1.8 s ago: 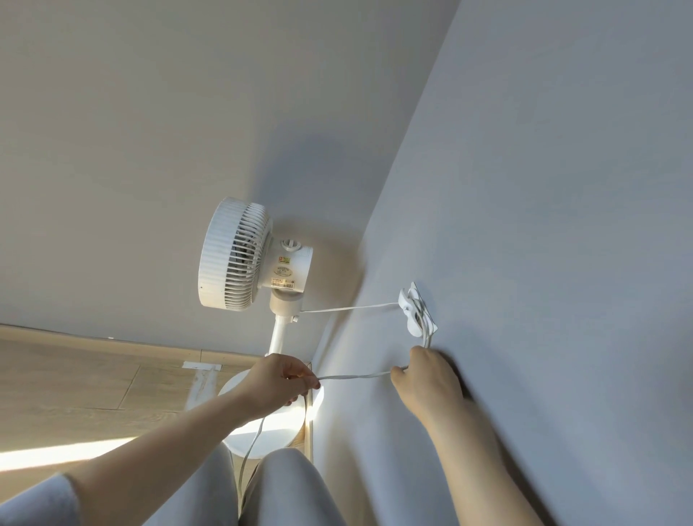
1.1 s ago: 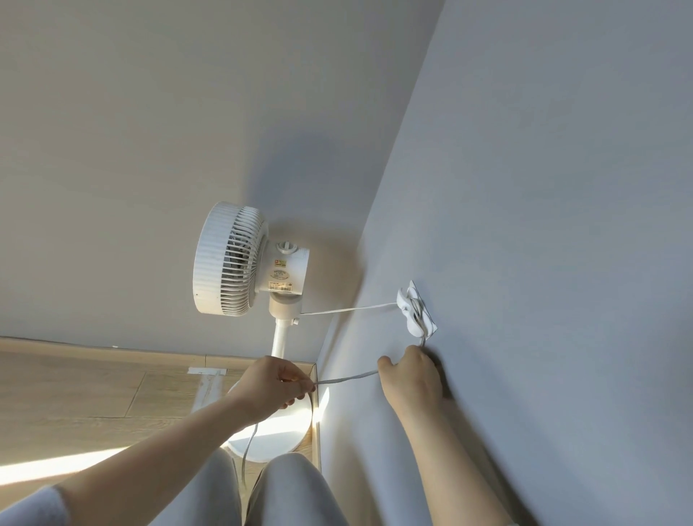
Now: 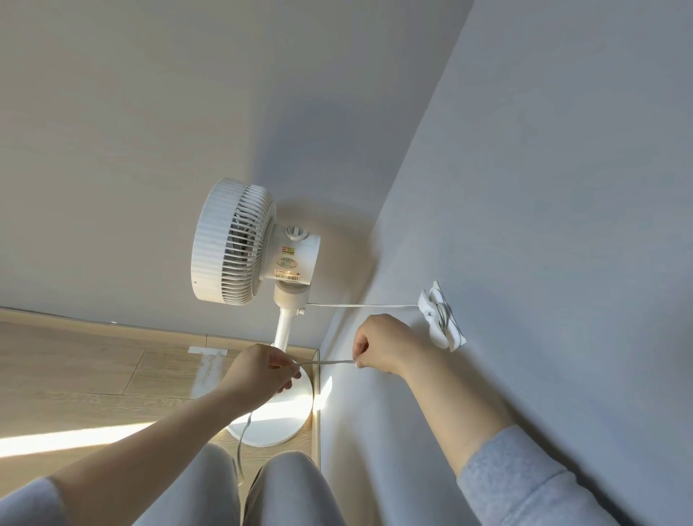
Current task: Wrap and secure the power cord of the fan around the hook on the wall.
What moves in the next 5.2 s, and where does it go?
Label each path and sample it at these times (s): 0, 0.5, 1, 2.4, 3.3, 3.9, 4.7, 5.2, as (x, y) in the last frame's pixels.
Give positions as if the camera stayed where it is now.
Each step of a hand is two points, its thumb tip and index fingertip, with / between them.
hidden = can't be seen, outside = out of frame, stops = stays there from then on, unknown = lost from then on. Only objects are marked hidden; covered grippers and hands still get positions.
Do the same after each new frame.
white fan power cord: (338, 362) (347, 309) (364, 294) (373, 272) (376, 277) (374, 279) (384, 378) (381, 386)
left hand: (296, 365)/(300, 378) (285, 368)/(294, 379) (288, 363)/(296, 373) (308, 340)/(317, 351) (299, 336)/(309, 347) (298, 350)/(310, 364) (314, 390)/(319, 399) (313, 395)/(315, 404)
right hand: (363, 360)/(357, 361) (378, 297)/(369, 300) (405, 270)/(397, 274) (434, 270)/(432, 275) (450, 280)/(449, 277) (442, 294)/(438, 299) (447, 390)/(438, 382) (435, 399)/(425, 390)

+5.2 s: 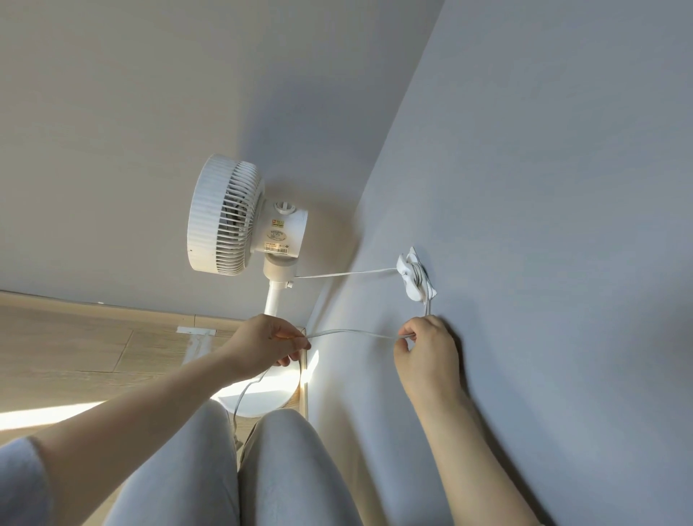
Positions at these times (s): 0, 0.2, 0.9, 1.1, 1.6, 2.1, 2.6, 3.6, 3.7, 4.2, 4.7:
white fan power cord: (364, 332) (360, 333) (331, 301) (324, 297) (325, 279) (351, 256) (357, 240) (366, 246) (361, 253) (368, 297) (375, 319)
left hand: (304, 339)/(307, 348) (305, 340)/(307, 349) (276, 307)/(278, 314) (278, 298)/(279, 301) (291, 304)/(293, 314) (294, 313)/(299, 319) (294, 307)/(301, 309) (287, 303)/(294, 306) (288, 300)/(295, 302) (297, 310)/(302, 313) (301, 319)/(308, 320)
right hand: (410, 341)/(401, 335) (404, 336)/(394, 333) (362, 301)/(353, 294) (345, 298)/(345, 296) (351, 269)/(346, 273) (396, 238)/(389, 245) (412, 225)/(402, 229) (427, 250)/(426, 248) (427, 261)/(427, 259) (423, 308)/(415, 294) (424, 323)/(427, 330)

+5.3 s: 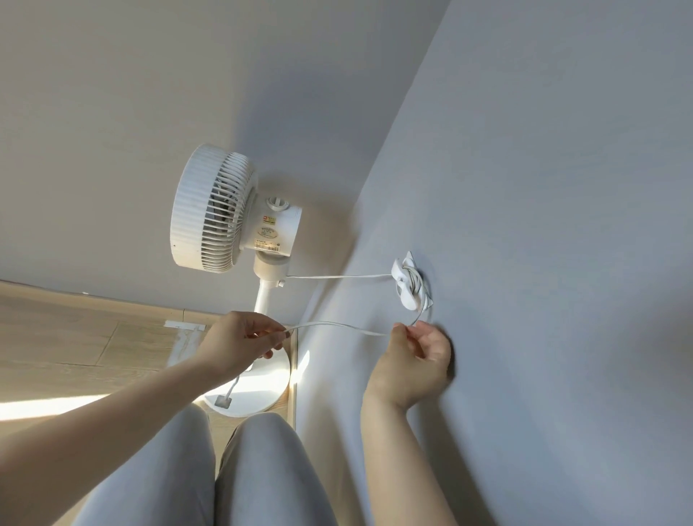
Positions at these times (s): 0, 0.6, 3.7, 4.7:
white fan power cord: (366, 332) (371, 351) (350, 253) (378, 318)
left hand: (282, 335)/(286, 338) (305, 343)/(309, 341) (311, 275)/(322, 271) (332, 319)/(341, 317)
right hand: (402, 328)/(415, 321) (407, 330)/(413, 339) (395, 244)/(391, 233) (408, 293)/(404, 291)

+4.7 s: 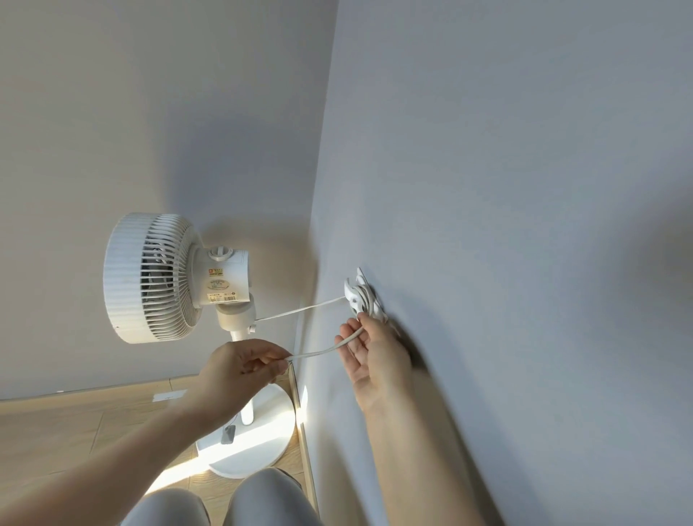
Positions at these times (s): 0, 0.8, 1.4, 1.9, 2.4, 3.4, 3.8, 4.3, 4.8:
white fan power cord: (330, 349) (340, 372) (333, 357) (341, 336) (337, 322) (290, 289) (296, 279) (311, 286) (333, 332)
left hand: (284, 363)/(291, 359) (302, 387)/(301, 404) (294, 385)/(294, 396) (264, 397)/(275, 402) (240, 383)/(250, 392) (253, 337)/(262, 341) (257, 326)/(269, 329) (274, 318)/(285, 319) (285, 348)/(298, 348)
right hand: (355, 314)/(350, 314) (376, 336)/(361, 336) (366, 336)/(347, 334) (334, 341)/(318, 328) (324, 316)/(301, 318) (323, 269)/(310, 263) (327, 259)/(317, 251) (350, 264)/(345, 253) (358, 302)/(351, 298)

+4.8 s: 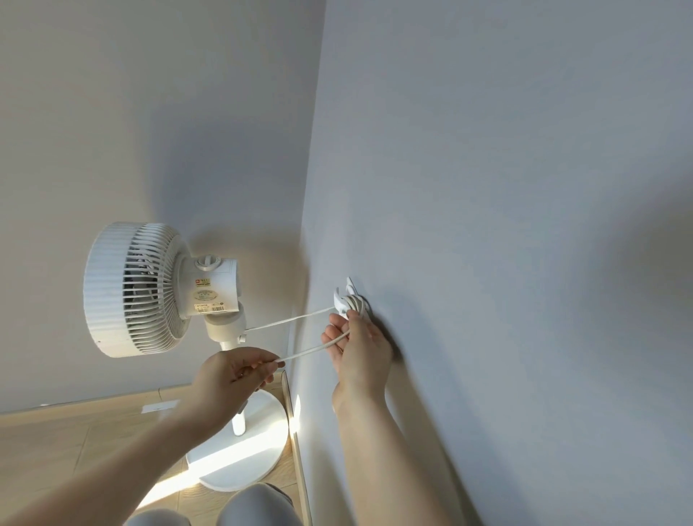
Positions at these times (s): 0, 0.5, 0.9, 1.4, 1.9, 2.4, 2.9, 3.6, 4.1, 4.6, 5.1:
white fan power cord: (323, 346) (331, 389) (329, 392) (322, 360) (330, 352) (327, 336) (349, 311) (351, 308) (359, 312) (361, 314) (361, 318)
left hand: (273, 363)/(287, 364) (297, 413)/(296, 427) (297, 407)/(298, 424) (279, 399)/(277, 413) (278, 359)/(274, 369) (272, 348)/(269, 358) (301, 289)/(301, 293) (342, 256)/(343, 263) (353, 299)/(353, 302) (378, 344)/(364, 341) (379, 356)/(375, 349)
right hand: (348, 314)/(341, 310) (352, 355)/(346, 358) (362, 359)/(350, 361) (345, 346)/(325, 344) (356, 350)/(336, 344) (341, 335)/(323, 331) (328, 389)/(319, 385) (328, 407)/(321, 402) (334, 422)/(327, 414) (340, 450)/(330, 442) (338, 455)/(327, 442)

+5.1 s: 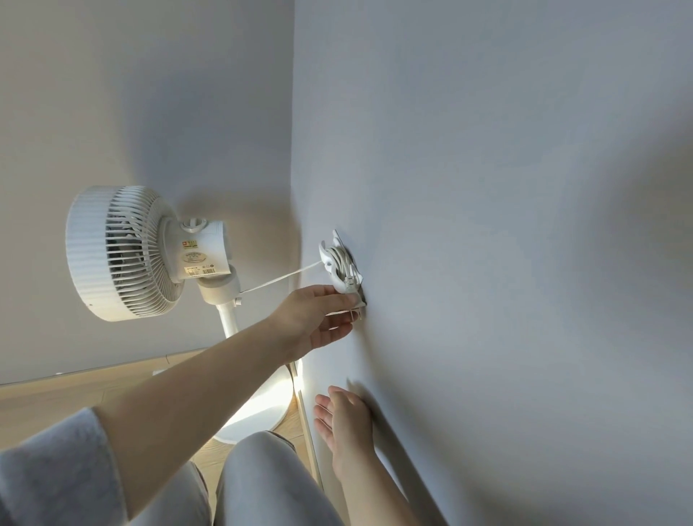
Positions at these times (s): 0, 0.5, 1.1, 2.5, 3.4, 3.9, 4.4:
left hand: (362, 302)/(358, 296) (355, 307)/(349, 298) (354, 296)/(336, 289) (277, 280)/(277, 287) (345, 275)/(329, 284) (335, 281)/(327, 283) (342, 273)/(328, 279)
right hand: (330, 400)/(320, 389) (329, 389)/(320, 375) (349, 349)/(332, 342) (355, 290)/(345, 291) (361, 289)/(352, 295) (353, 299)/(346, 301) (346, 298)/(334, 299)

